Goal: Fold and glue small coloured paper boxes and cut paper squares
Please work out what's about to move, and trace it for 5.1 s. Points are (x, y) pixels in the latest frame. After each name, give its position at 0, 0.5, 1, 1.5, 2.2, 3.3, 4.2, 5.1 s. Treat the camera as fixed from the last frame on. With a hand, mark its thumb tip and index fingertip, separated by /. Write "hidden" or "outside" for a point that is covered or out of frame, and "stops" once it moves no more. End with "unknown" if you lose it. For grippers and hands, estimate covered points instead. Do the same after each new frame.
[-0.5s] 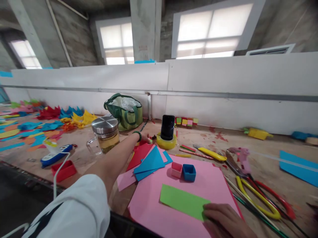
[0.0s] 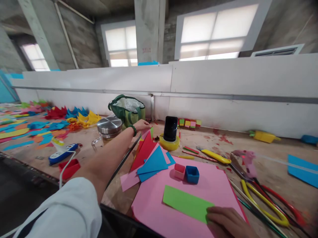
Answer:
green paper rectangle: (188, 204) (188, 204) (188, 204) (188, 204) (188, 204) (186, 208) (144, 150) (144, 150)
green paper strip: (152, 133) (156, 113) (168, 140) (172, 154) (177, 167) (247, 212) (195, 196) (188, 209)
pink paper rectangle: (146, 132) (157, 123) (166, 156) (163, 165) (161, 183) (130, 169) stops
red paper rectangle: (146, 145) (163, 113) (175, 138) (176, 141) (174, 186) (225, 211) (196, 214) (196, 214)
left hand: (152, 124)/(151, 125) (150, 104)/(148, 108) (163, 127)/(161, 131) (158, 133)/(158, 134) (166, 147)/(167, 142) (180, 222)/(177, 199) (166, 186)/(168, 162) (180, 230)/(184, 217)

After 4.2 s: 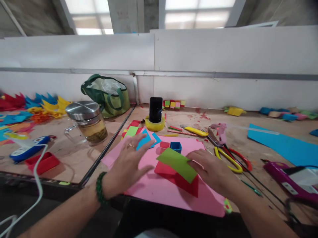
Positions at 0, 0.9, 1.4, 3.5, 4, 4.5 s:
green paper strip: (177, 164) (172, 175) (173, 172) stops
left hand: (151, 161)/(152, 139) (165, 192)/(168, 182) (157, 171)/(156, 177) (154, 166)/(153, 177) (153, 168)/(152, 175) (164, 175)/(172, 173)
right hand: (190, 161)/(185, 163) (184, 182)/(176, 178) (191, 176)/(189, 179) unknown

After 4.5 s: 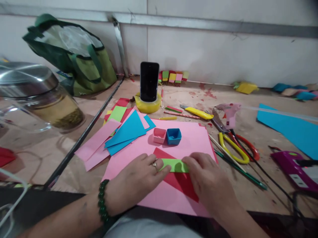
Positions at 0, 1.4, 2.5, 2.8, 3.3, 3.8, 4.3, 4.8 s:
green paper strip: (171, 165) (169, 165) (168, 170) (167, 169) (169, 169) (168, 170) (169, 171) (177, 177)
left hand: (158, 172)/(168, 168) (149, 169)/(152, 171) (147, 172)/(143, 182) (145, 171)/(143, 181) (144, 171)/(149, 169) (149, 185)/(161, 180) (129, 182)/(138, 182) (153, 174)/(162, 174)
right hand: (190, 165)/(183, 163) (186, 170)/(178, 157) (189, 173)/(191, 181) (188, 171)/(192, 181) (190, 172)/(193, 176) (191, 189)/(178, 185) (202, 186)/(189, 186) (187, 173)/(184, 159)

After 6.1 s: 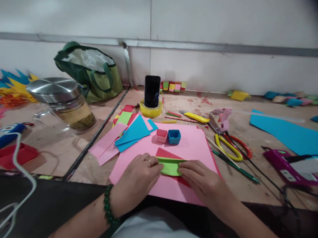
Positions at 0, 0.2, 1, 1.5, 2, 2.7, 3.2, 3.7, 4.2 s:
left hand: (159, 171)/(164, 171) (159, 172)/(167, 160) (154, 168)/(155, 176) (152, 167)/(151, 175) (151, 168)/(150, 175) (155, 172)/(167, 168) (142, 176)/(155, 174) (162, 176)/(167, 169) (163, 165)/(163, 170)
right hand: (186, 174)/(177, 173) (190, 172)/(186, 162) (191, 172)/(184, 171) (189, 168)/(187, 171) (189, 168)/(188, 172) (188, 170)/(184, 169) (197, 181)/(187, 178) (189, 176)/(179, 169) (184, 170)/(181, 169)

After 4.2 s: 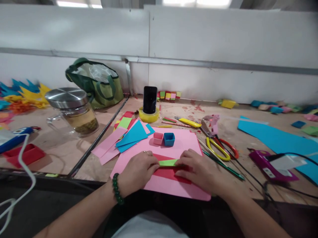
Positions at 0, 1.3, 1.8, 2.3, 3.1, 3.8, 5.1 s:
green paper strip: (168, 163) (168, 160) (185, 156) (180, 156) (162, 130) (163, 130) (170, 130)
left hand: (159, 163)/(159, 169) (156, 162)/(156, 162) (164, 205)/(158, 165) (157, 175)/(158, 162) (168, 129)/(170, 135) (166, 128)/(168, 138) (168, 134)/(168, 144)
right hand: (177, 167)/(175, 167) (173, 161)/(178, 157) (196, 155)/(197, 147) (194, 155)/(195, 147) (165, 122)/(168, 117) (168, 119)/(170, 114) (172, 119)/(177, 125)

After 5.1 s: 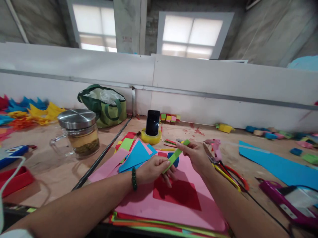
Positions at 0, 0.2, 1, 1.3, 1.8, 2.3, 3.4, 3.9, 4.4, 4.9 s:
green paper strip: (175, 155) (175, 153) (173, 155) (172, 155) (169, 152) (193, 137) (161, 141) stops
left hand: (174, 160)/(174, 171) (173, 158)/(174, 168) (174, 159)/(173, 167) (176, 158)/(175, 165) (172, 156)/(171, 164) (175, 161)/(172, 168) (168, 154)/(166, 154) (169, 154)/(168, 153) (170, 154)/(170, 153) (169, 153)/(166, 148)
right hand: (177, 144)/(182, 150) (172, 147)/(173, 153) (168, 149)/(172, 157) (167, 153)/(170, 159) (185, 137)/(183, 145) (187, 135)/(191, 145) (167, 157)/(163, 158) (165, 153)/(167, 158) (165, 154)/(169, 158) (166, 154)/(169, 159)

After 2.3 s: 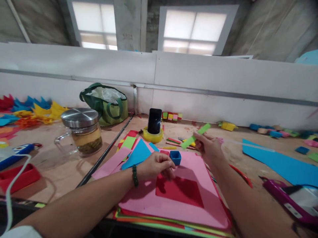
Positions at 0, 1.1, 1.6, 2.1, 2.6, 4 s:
green paper strip: (195, 136) (163, 140) (164, 139) (166, 138) (165, 139) (176, 143)
left hand: (176, 160)/(174, 166) (170, 153)/(168, 153) (170, 153)/(169, 152) (171, 152)/(171, 152) (171, 152)/(167, 147) (173, 159)/(174, 161)
right hand: (189, 134)/(193, 143) (169, 156)/(165, 157) (167, 152)/(168, 156) (167, 152)/(171, 156) (168, 153)/(171, 158) (175, 153)/(171, 151)

